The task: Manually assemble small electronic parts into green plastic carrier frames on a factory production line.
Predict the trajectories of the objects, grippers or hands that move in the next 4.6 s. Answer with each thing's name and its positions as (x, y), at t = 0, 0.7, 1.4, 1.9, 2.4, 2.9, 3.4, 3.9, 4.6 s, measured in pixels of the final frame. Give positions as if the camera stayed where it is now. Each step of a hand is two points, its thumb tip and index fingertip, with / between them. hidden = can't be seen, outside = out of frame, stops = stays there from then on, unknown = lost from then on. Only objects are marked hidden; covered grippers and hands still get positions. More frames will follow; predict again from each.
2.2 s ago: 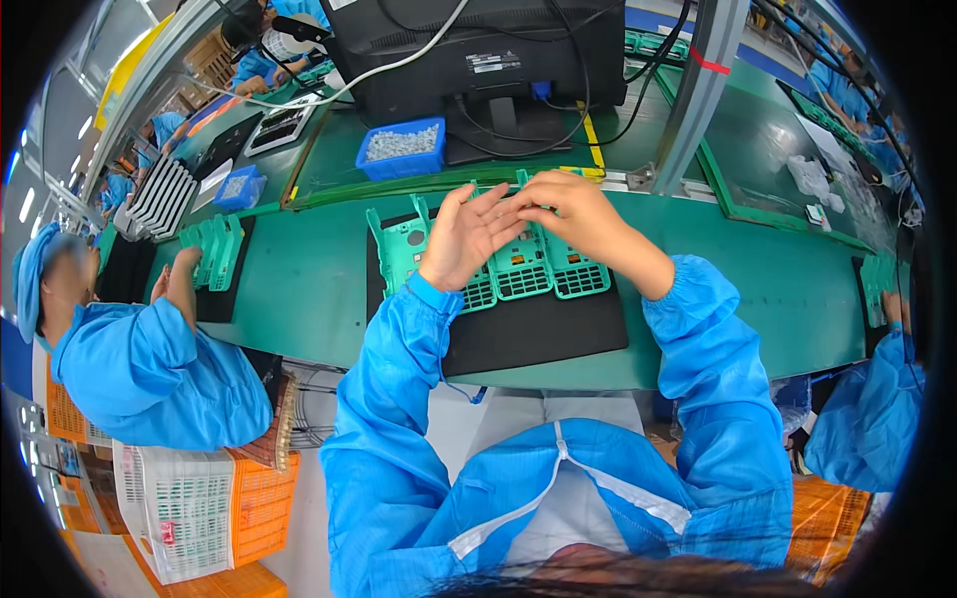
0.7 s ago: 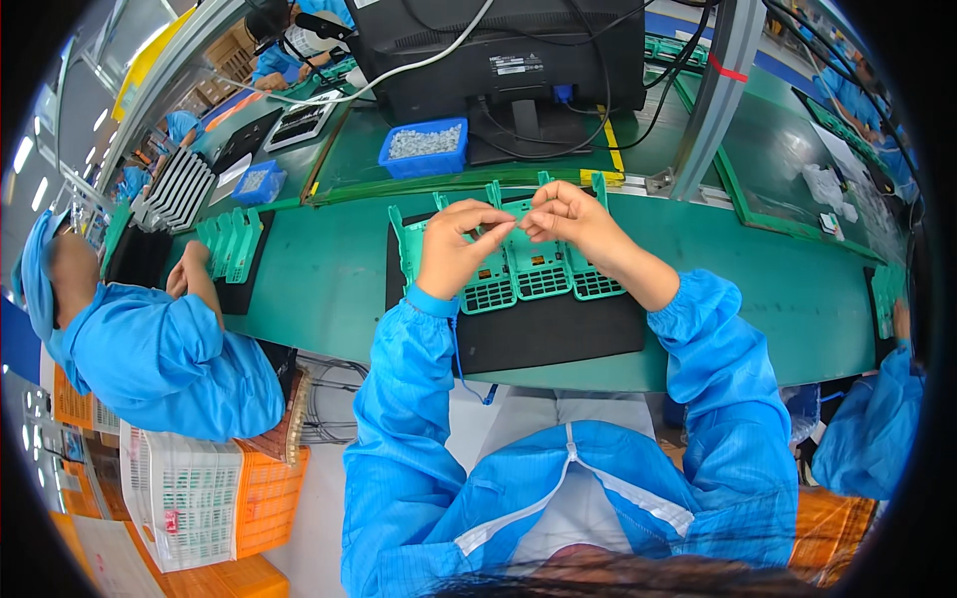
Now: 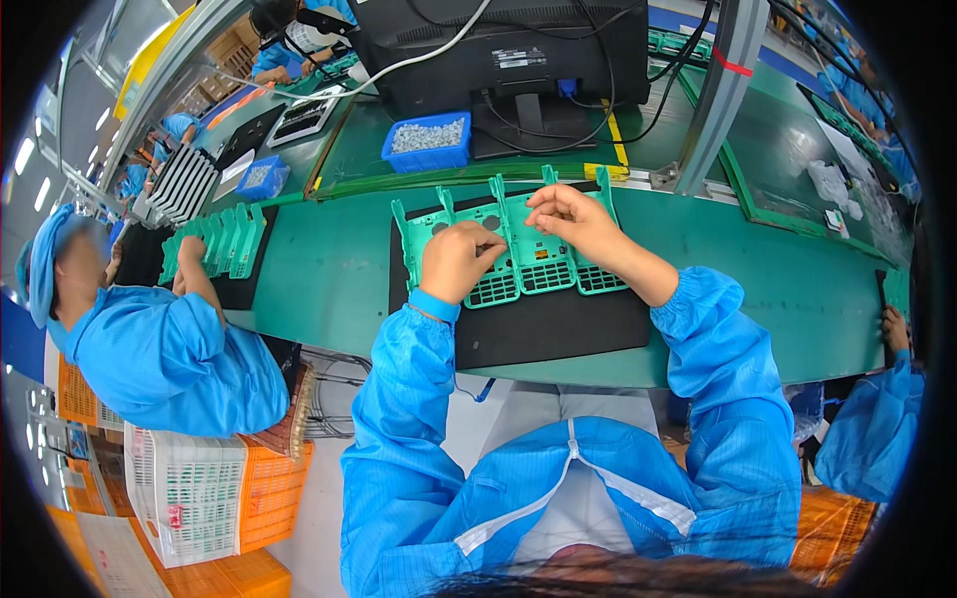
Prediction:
handful of small translucent parts: hidden hidden hidden (428, 134) (420, 138) (393, 134) (457, 237) (446, 273) (430, 273)
left hand: (500, 252)/(498, 248) (502, 272)/(504, 261) (429, 151)/(432, 136) (433, 137)/(432, 128) (423, 131)/(423, 124) (381, 124)/(389, 117) (460, 209)/(473, 192) (450, 247)/(458, 232) (429, 250)/(438, 236)
right hand: (541, 222)/(531, 205) (536, 228)/(528, 218) (511, 370)/(493, 368) (510, 359)/(495, 358) (509, 357)/(495, 357) stops

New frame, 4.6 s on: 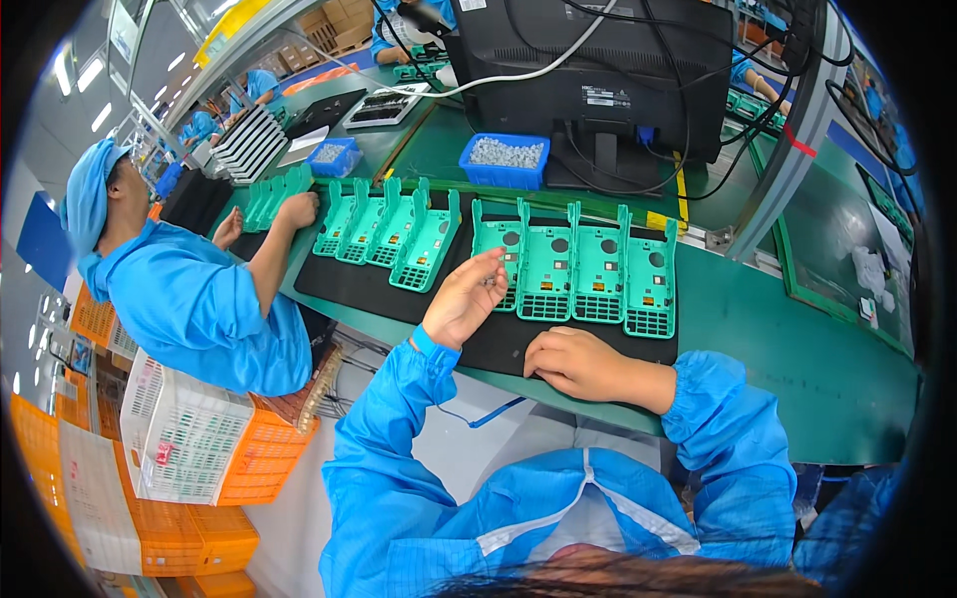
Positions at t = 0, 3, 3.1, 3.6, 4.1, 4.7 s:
black mat with four green plastic frames: (565, 299) (565, 299) (565, 299) (564, 296) (645, 337) (841, 393)
left hand: (490, 262)/(500, 251) (518, 282)/(513, 273) (503, 281)/(502, 274) (436, 318)/(439, 303) (438, 327)/(430, 305) (429, 316)/(436, 283)
right hand: (542, 374)/(535, 374) (546, 372)/(539, 372) (565, 363)/(555, 360) (694, 292)/(704, 253) (764, 343)/(765, 313) (880, 354)/(890, 330)

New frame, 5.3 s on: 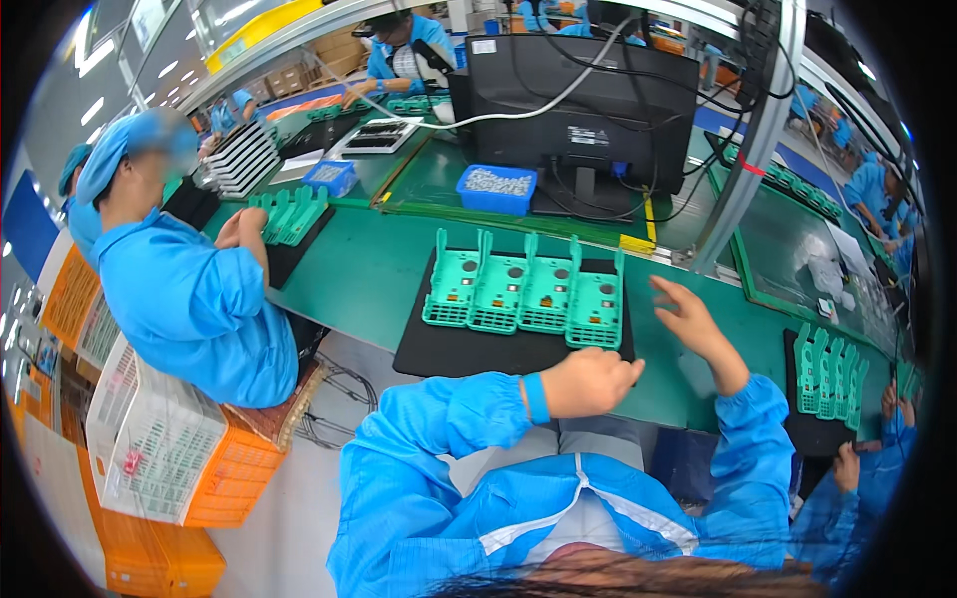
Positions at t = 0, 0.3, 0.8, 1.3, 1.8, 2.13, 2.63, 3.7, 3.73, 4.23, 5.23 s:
black mat with four green plastic frames: (517, 314) (540, 311) (532, 310) (541, 315) stops
small translucent part: hidden hidden hidden hidden (617, 270) (617, 268) (615, 271) (611, 306) (612, 306) hidden hidden
left hand: (617, 382)/(639, 361) (634, 399)/(649, 373) (609, 239)/(611, 260) (588, 243)/(610, 259) (603, 259)/(612, 260) (611, 275)/(610, 264) (607, 276)/(610, 265) (606, 307)/(606, 305) (607, 307)/(607, 305) (615, 299)/(606, 300) (608, 276)/(608, 266)
right hand: (659, 314)/(653, 282) (637, 294)/(628, 266) (621, 272)/(624, 248) (623, 274)/(623, 266) stops

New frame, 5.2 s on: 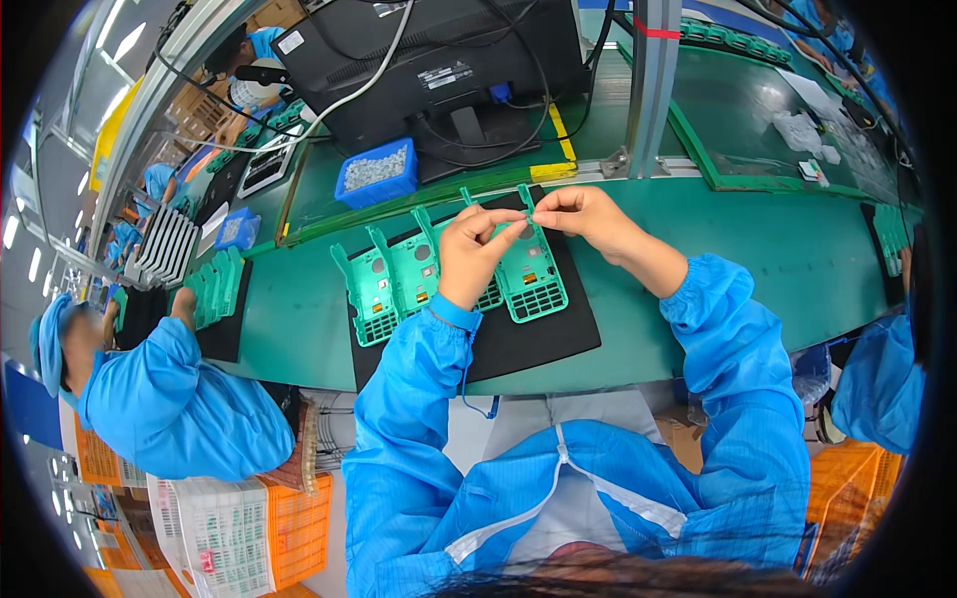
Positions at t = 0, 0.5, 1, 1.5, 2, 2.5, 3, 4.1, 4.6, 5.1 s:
small translucent part: (529, 218) (507, 233) (485, 252) hidden hidden hidden hidden hidden hidden hidden
small translucent part: hidden hidden hidden hidden hidden hidden hidden (426, 249) (442, 268) (443, 269)
left hand: (522, 228)/(519, 216) (501, 242)/(502, 231) (479, 259)/(478, 256) (483, 265)/(481, 259) (442, 226)/(475, 211) (438, 224)/(478, 215) (443, 227)/(479, 214) (423, 255)/(418, 248) (439, 275)/(437, 271) (441, 276)/(440, 269)
right hand: (537, 214)/(535, 216) (539, 213)/(532, 220) (547, 204)/(540, 210) (546, 203)/(538, 211) (525, 223)/(520, 218) (486, 258)/(479, 252) (485, 261)/(479, 251) (489, 223)/(479, 232) stops

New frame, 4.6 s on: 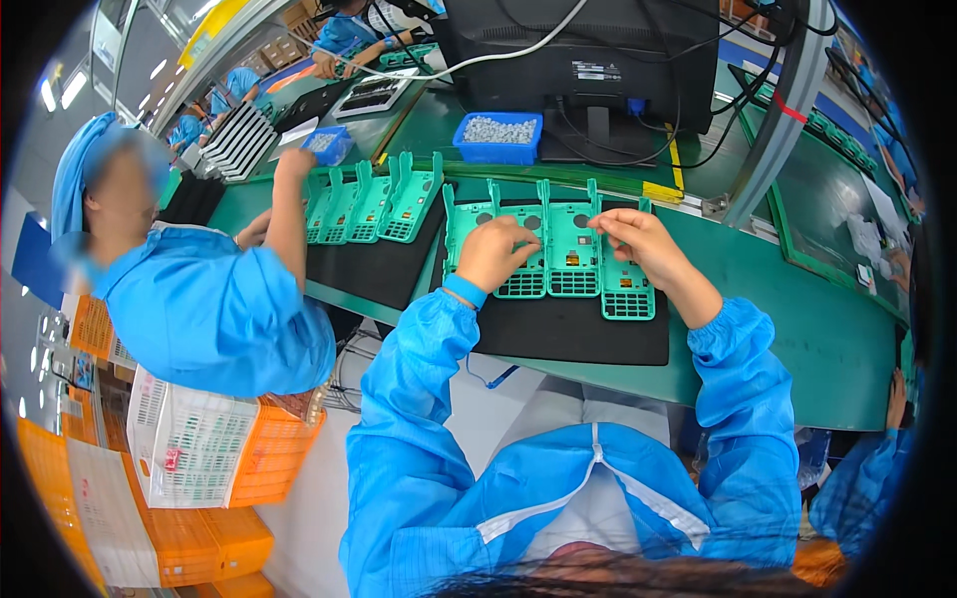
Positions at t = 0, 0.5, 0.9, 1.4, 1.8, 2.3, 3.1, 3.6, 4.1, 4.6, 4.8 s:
small translucent part: hidden hidden hidden hidden hidden (548, 246) (487, 234) (495, 237) hidden hidden hidden
left hand: (534, 249)/(533, 245) (536, 251)/(536, 244) (533, 270)/(536, 263) (519, 246)/(530, 229) (498, 225)/(537, 226) (521, 239)/(545, 228) (479, 241)/(477, 235) (491, 243)/(490, 241) (489, 254)/(498, 245) (419, 284)/(424, 263) (422, 294)/(423, 269)
right hand: (603, 221)/(591, 227) (602, 221)/(589, 228) (599, 225)/(584, 231) (581, 241)/(571, 244) (555, 253)/(547, 243) (552, 253)/(552, 245) (557, 251)/(550, 254) (558, 259)/(554, 263) (563, 259)/(558, 264) (694, 230)/(697, 199) (682, 247)/(684, 215)

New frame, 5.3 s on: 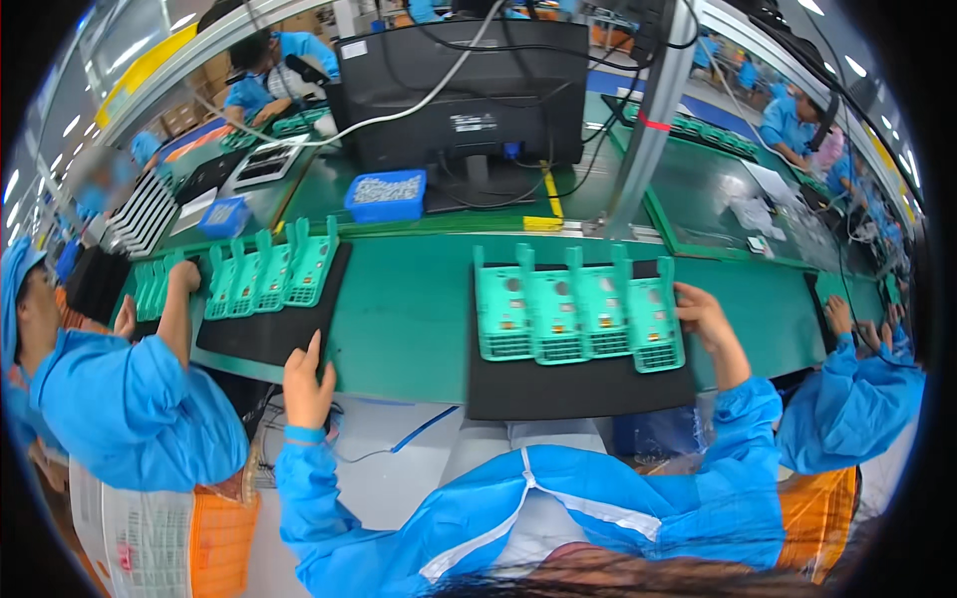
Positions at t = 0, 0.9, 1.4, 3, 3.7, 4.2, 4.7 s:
black mat with four green plastic frames: (579, 332) (825, 292) stops
black mat with four green plastic frames: (272, 296) (297, 295) (487, 337) (493, 326) stops
left hand: (326, 368)/(317, 332) (336, 364)/(347, 328) (576, 373)/(596, 352) (494, 266)/(519, 269) (518, 273)/(519, 261) (524, 279)/(523, 268) (520, 279)/(521, 272)
right hand: (676, 312)/(671, 286) (666, 303)/(659, 281) (587, 303)/(576, 272) (519, 299)/(511, 291) (545, 257)/(543, 252) (541, 260)/(538, 256) (546, 242)/(536, 242)

